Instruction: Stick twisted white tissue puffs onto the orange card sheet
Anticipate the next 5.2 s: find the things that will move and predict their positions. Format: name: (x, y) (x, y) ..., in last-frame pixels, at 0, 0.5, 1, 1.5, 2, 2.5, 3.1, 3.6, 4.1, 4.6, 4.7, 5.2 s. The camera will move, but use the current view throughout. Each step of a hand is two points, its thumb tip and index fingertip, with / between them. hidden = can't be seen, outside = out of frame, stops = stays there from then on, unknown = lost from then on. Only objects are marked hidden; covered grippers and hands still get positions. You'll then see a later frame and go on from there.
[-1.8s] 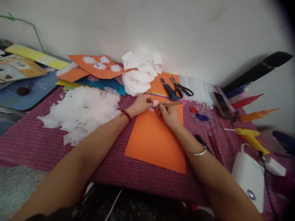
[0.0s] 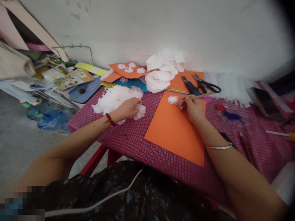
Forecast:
thin wooden-handled craft tool: (194, 98) (194, 98) (194, 97) (195, 97) (195, 98) (193, 98) (194, 98) (185, 102) (202, 97) (196, 98) stops
small white tissue piece: hidden hidden (137, 101) (148, 96) (169, 95) (170, 107) (176, 99) (174, 99) hidden hidden hidden hidden
left hand: (137, 110)/(141, 106) (135, 103)/(140, 102) (134, 101)/(137, 102) (149, 95)/(148, 94) (170, 97)/(169, 94) (170, 107)/(172, 107) (171, 101)/(171, 100) (171, 99)/(171, 100) (170, 96)/(169, 96) (141, 104)/(144, 103) (136, 109)/(140, 108) (140, 104)/(138, 106)
right hand: (185, 94)/(184, 99) (183, 95)/(184, 100) (183, 95)/(183, 100) (183, 96)/(183, 100) (180, 99)/(182, 101) (180, 97)/(181, 99) (183, 96)/(185, 100) (179, 102)/(177, 103) (193, 94)/(193, 98) (187, 96)/(188, 98) stops

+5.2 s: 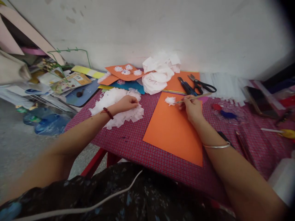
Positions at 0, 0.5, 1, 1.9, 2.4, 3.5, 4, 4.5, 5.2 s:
thin wooden-handled craft tool: (193, 98) (190, 99) (188, 99) (191, 100) (185, 101) (194, 98) (193, 98) (193, 98) (191, 99)
small white tissue piece: (139, 106) (167, 96) (166, 97) (172, 100) (172, 100) hidden hidden hidden hidden
small white tissue piece: hidden hidden hidden hidden hidden hidden hidden (141, 111) (171, 92)
left hand: (138, 106)/(136, 108) (167, 97)/(165, 95) (165, 96)/(163, 97) (168, 104)/(167, 103) (169, 103)/(167, 103) (161, 90)/(160, 91) (137, 111)/(140, 110) (137, 110)/(139, 112) (167, 93)/(167, 94)
right hand: (183, 95)/(184, 100) (178, 100)/(177, 102) (178, 100)/(178, 102) (180, 98)/(181, 101) (176, 101)/(175, 104) (184, 96)/(184, 100) (181, 95)/(183, 101) (180, 97)/(182, 101) (181, 99)/(180, 101)

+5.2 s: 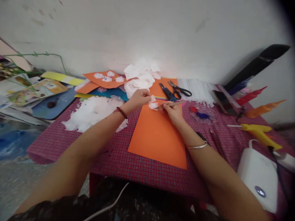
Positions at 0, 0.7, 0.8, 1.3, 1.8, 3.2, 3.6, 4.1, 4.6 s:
thin wooden-handled craft tool: (171, 104) (172, 105) (172, 104) (164, 110) (177, 104) (173, 104) (172, 102) (173, 103) (168, 105)
small white tissue piece: (152, 99) (155, 105) (155, 106) (155, 106) hidden hidden hidden hidden hidden
small white tissue piece: hidden hidden hidden hidden hidden (147, 103) (150, 103) (155, 106) (155, 106)
left hand: (148, 100)/(149, 100) (151, 109)/(151, 109) (152, 109)/(151, 108) (152, 107)/(151, 108) (149, 105)/(150, 106) (144, 103)/(143, 104) (149, 104)/(148, 104) (154, 109)/(153, 111) (153, 108)/(153, 110)
right hand: (162, 104)/(162, 106) (162, 104)/(163, 106) (163, 103)/(164, 106) (157, 109)/(156, 111) (168, 101)/(168, 104) (162, 106)/(163, 107) (161, 103)/(162, 106) (165, 101)/(166, 104) (160, 105)/(160, 109)

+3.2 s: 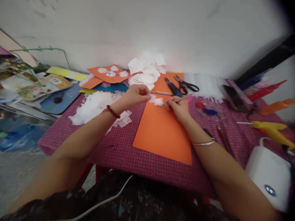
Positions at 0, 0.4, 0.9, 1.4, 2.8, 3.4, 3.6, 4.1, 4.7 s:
small white tissue piece: (153, 98) (155, 98) (160, 101) (160, 101) hidden hidden hidden hidden hidden
small white tissue piece: hidden hidden hidden hidden hidden hidden hidden (130, 114) (142, 106)
left hand: (149, 98)/(148, 99) (154, 99)/(153, 100) (159, 105)/(157, 106) (157, 104)/(157, 105) (127, 124)/(127, 124) (132, 109)/(130, 112) (129, 124)/(127, 127) (127, 113)/(128, 114) (141, 107)/(139, 105)
right hand: (168, 102)/(169, 103) (167, 99)/(168, 102) (171, 96)/(172, 100) (166, 101)/(166, 105) (168, 96)/(170, 102) (167, 97)/(169, 102) (165, 98)/(168, 102) (165, 100)/(167, 103) (164, 101)/(166, 103)

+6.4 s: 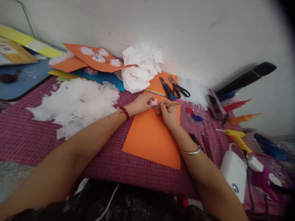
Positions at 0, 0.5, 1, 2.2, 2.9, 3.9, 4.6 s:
thin wooden-handled craft tool: (169, 105) (154, 113) (176, 103) (174, 105) (170, 106) (173, 103) (174, 104)
small white tissue piece: hidden hidden hidden (119, 115) (130, 115) (150, 95) (155, 102)
left hand: (149, 105)/(154, 101) (147, 105)/(151, 102) (149, 101)/(150, 99) (114, 121)/(114, 124) (127, 113)/(126, 116) (148, 96)/(146, 94) (151, 106)/(151, 107)
right hand: (160, 102)/(160, 108) (152, 112)/(151, 114) (169, 99)/(169, 103) (164, 100)/(164, 105) (162, 103)/(159, 104) (163, 102)/(162, 105) (165, 100)/(164, 103)

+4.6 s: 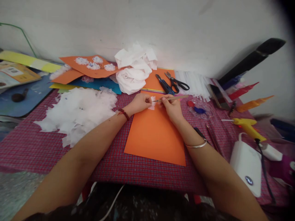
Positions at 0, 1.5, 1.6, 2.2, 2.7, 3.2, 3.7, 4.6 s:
small white tissue piece: hidden hidden hidden hidden hidden (118, 113) (121, 99) (146, 103)
left hand: (149, 105)/(150, 106) (147, 100)/(147, 101) (146, 94)/(145, 95) (118, 117)/(119, 116) (113, 110)/(114, 112) (113, 116)/(114, 115) (116, 101)/(115, 100) (146, 103)/(147, 102)
right hand: (162, 97)/(162, 100) (167, 96)/(167, 100) (165, 97)/(165, 101) (161, 99)/(162, 102) (160, 100)/(161, 103) (160, 101)/(161, 104) (159, 102)/(158, 105) (163, 98)/(163, 101)

